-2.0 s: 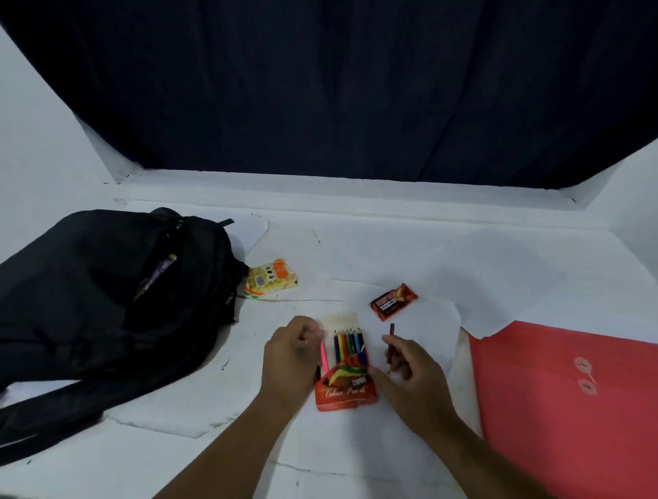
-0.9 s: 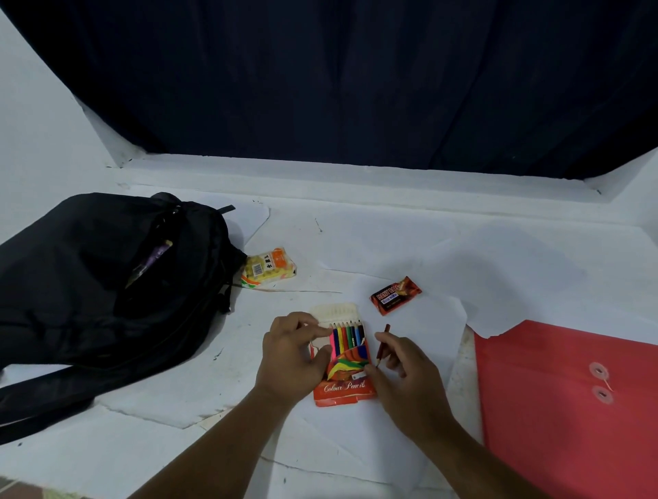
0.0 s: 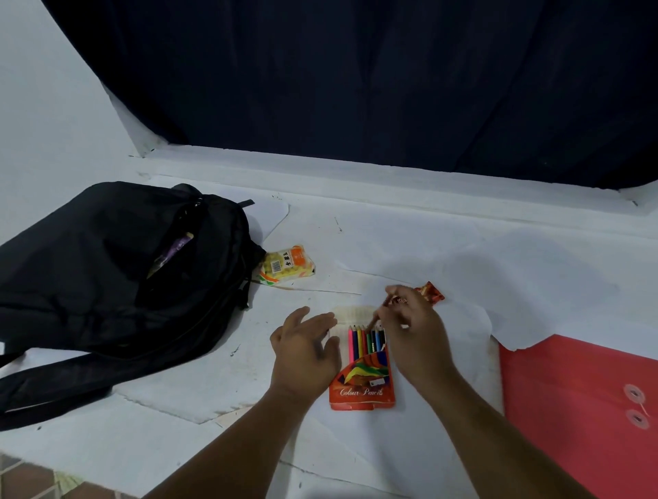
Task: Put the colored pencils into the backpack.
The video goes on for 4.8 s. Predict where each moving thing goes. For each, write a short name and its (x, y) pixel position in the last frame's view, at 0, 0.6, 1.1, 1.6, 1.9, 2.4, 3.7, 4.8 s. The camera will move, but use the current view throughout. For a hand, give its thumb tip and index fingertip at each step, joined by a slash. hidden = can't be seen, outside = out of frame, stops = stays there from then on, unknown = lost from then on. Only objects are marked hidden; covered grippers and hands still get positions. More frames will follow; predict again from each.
brown pencil: (378, 316) (347, 333) (347, 339) (347, 343) (347, 349) (347, 349) (347, 349) hidden
orange pencil: hidden hidden hidden hidden hidden hidden (246, 256) (344, 338)
black backpack: (129, 274) (129, 274) (129, 274) (129, 274) (129, 274) (105, 269) (69, 263) (122, 273)
left hand: (336, 335)/(335, 320) (328, 336)/(334, 321) (329, 336)/(335, 321) (331, 336)/(334, 328) (335, 336)/(333, 322) (235, 277)/(207, 251) (153, 238)/(142, 236) (334, 350)/(329, 318)
right hand: (383, 304)/(384, 293) (344, 330)/(353, 304) (341, 345)/(346, 325) (342, 343)/(343, 327) (345, 345)/(349, 319) (333, 285)/(327, 282) (245, 256)/(240, 252) (337, 323)/(343, 304)

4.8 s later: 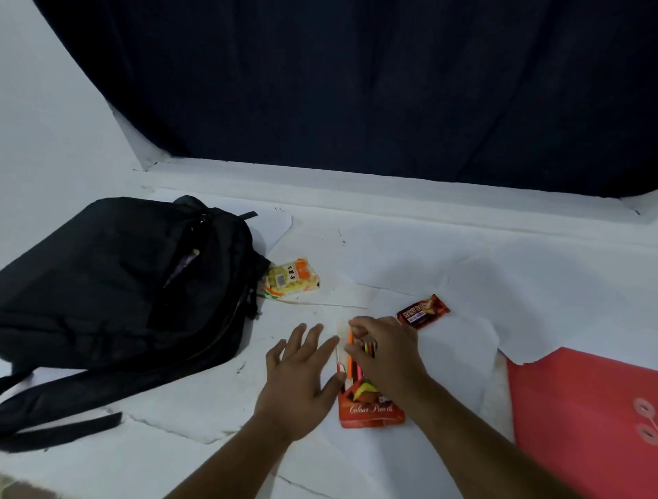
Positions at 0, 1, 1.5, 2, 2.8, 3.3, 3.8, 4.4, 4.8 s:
red colored pencil box: (365, 391) (365, 391) (371, 388) (371, 386) (371, 385) (375, 357) (320, 337) (169, 272) (116, 251)
orange pencil: (351, 353) (350, 368) (350, 368) (350, 368) hidden hidden hidden hidden hidden
black backpack: (132, 288) (132, 288) (132, 288) (132, 288) (132, 288) (132, 288) (117, 295) (101, 264) (97, 274)
left hand: (342, 367)/(335, 333) (345, 369)/(333, 332) (346, 370)/(334, 335) (345, 370)/(340, 340) (341, 365)/(336, 341) (321, 347)/(325, 353) (208, 322)/(190, 302) outside outside
right hand: (344, 339)/(349, 318) (360, 345)/(363, 320) (372, 334)/(369, 314) (382, 338)/(375, 320) (390, 351)/(378, 347) (405, 365)/(395, 343) (349, 345)/(340, 320) (216, 279)/(204, 262) (161, 249)/(149, 241)

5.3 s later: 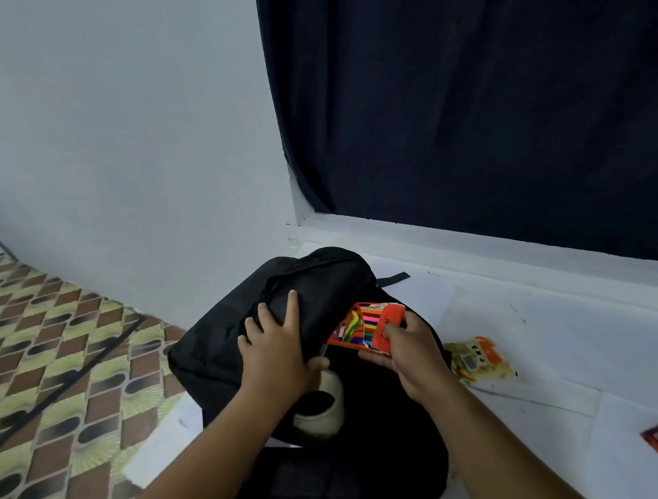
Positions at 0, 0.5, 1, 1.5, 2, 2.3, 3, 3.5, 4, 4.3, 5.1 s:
red colored pencil box: (364, 326) (333, 305) (319, 304) hidden hidden hidden hidden hidden hidden hidden hidden
black backpack: (303, 360) (311, 343) (307, 334) (306, 353) (302, 355) (316, 360) (317, 370) (321, 381) (311, 375) (302, 374) (348, 371)
yellow snack packet: (479, 359) (479, 359) (479, 359) (479, 359) (479, 359) (479, 359) (477, 371) (426, 336) (347, 342) (347, 350) (349, 359)
left hand: (331, 357)/(287, 290) (282, 296)/(275, 261) (281, 287)/(276, 250) (340, 324)/(320, 305) (448, 412)/(427, 377) (467, 410)/(432, 382) (460, 416)/(436, 399) (335, 343)/(335, 323) (328, 316)/(331, 312) (339, 322)/(334, 325) (503, 456)/(491, 438)
right hand: (384, 324)/(381, 312) (339, 307)/(339, 298) (314, 308)/(325, 302) (371, 326)/(366, 316) (494, 408)/(485, 394) (530, 417)/(522, 397) (482, 384)/(486, 385) (442, 327)/(454, 314) (351, 332)/(355, 334) (345, 364)/(345, 362) (633, 452)/(643, 416)

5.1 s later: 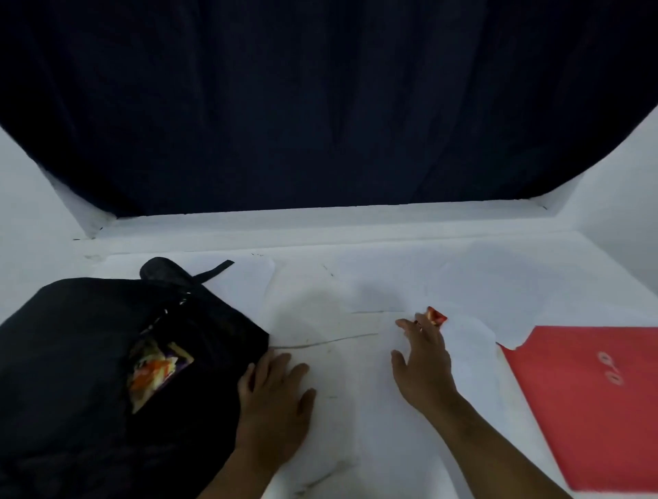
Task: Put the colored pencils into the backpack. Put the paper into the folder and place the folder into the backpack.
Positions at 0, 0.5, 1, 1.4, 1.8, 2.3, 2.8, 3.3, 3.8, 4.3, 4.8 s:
black backpack: (123, 386) (123, 386) (123, 386) (96, 417) (99, 407) (109, 399) (134, 391) (142, 375) stops
red snack packet: (432, 319) (409, 346) (373, 337) (260, 354) (163, 336) hidden hidden hidden hidden hidden hidden
white paper sheet: (504, 290) (504, 290) (504, 290) (504, 290) (504, 290) (504, 290) (504, 290) (504, 290) (504, 290) (504, 290) (491, 297)
left hand: (311, 396)/(307, 385) (314, 391)/(308, 375) (282, 363)/(283, 353) (107, 373)/(84, 341) (96, 348)/(81, 341) (111, 348)/(83, 352) (132, 383)/(144, 362) (186, 370)/(192, 373) (355, 387)/(345, 373) (395, 391)/(362, 365) (393, 392)/(371, 370)
right hand: (395, 349)/(398, 320) (407, 353)/(406, 340) (375, 323)/(377, 326) (254, 364)/(258, 345) (135, 357)/(142, 351) (120, 364)/(121, 360) (162, 355)/(163, 350) (246, 361)/(236, 350) (421, 378)/(417, 362) (512, 363)/(518, 339) (508, 345)/(521, 333)

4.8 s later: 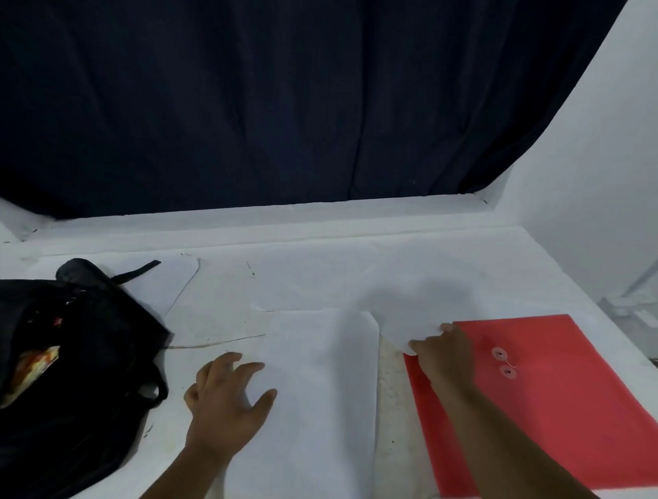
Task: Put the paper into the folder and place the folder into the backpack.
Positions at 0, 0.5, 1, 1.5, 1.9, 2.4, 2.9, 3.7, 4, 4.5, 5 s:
white paper sheet: (311, 401) (311, 401) (311, 401) (305, 404) (300, 406) (303, 404) (262, 347) (298, 284) (309, 300) (280, 340) (264, 344)
white paper sheet: (416, 295) (419, 298) (404, 285) (312, 397) (306, 400) (317, 396) (284, 333) (310, 284) (315, 302) (282, 343) (267, 350)
left hand: (273, 393)/(264, 370) (273, 397)/(259, 380) (275, 396)/(259, 379) (220, 369)/(249, 361) (262, 386)/(260, 376) (259, 376)/(255, 355) (231, 340)/(226, 338) (252, 313)/(233, 299) (263, 340)/(249, 320) (235, 359)/(220, 367) (225, 373)/(224, 366)
right hand: (413, 344)/(432, 332) (386, 363)/(414, 326) (425, 315)/(424, 308) (326, 427)/(321, 426) (334, 399)/(345, 387) (333, 406)/(365, 377) (307, 361)/(296, 342) (336, 324)/(347, 303) (346, 345)/(356, 323) (342, 338)/(347, 310) (364, 303)/(390, 289)

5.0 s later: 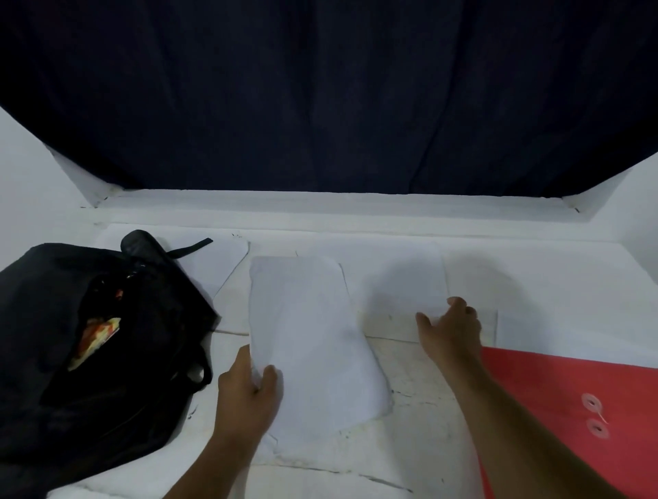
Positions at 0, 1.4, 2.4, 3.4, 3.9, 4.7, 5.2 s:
white paper sheet: (311, 348) (264, 281) (314, 393) (323, 325) (353, 396) (344, 410) (344, 410)
white paper sheet: (311, 348) (265, 281) (314, 393) (323, 325) (353, 396) (344, 410) (344, 410)
white paper sheet: (391, 278) (321, 353) (315, 390) (323, 325) (353, 396) (344, 410) (344, 410)
red string-tie folder: (581, 432) (581, 432) (581, 432) (581, 432) (581, 432) (581, 432) (605, 451)
left hand: (268, 370)/(269, 364) (261, 379)/(265, 375) (258, 376)/(275, 368) (258, 339)/(253, 313) (296, 381)/(298, 365) (526, 449)/(468, 408) (534, 437)/(514, 389)
right hand: (420, 315)/(451, 302) (436, 267)/(428, 251) (355, 382)/(390, 346) (366, 367)/(379, 347) (419, 415)/(414, 409) outside outside

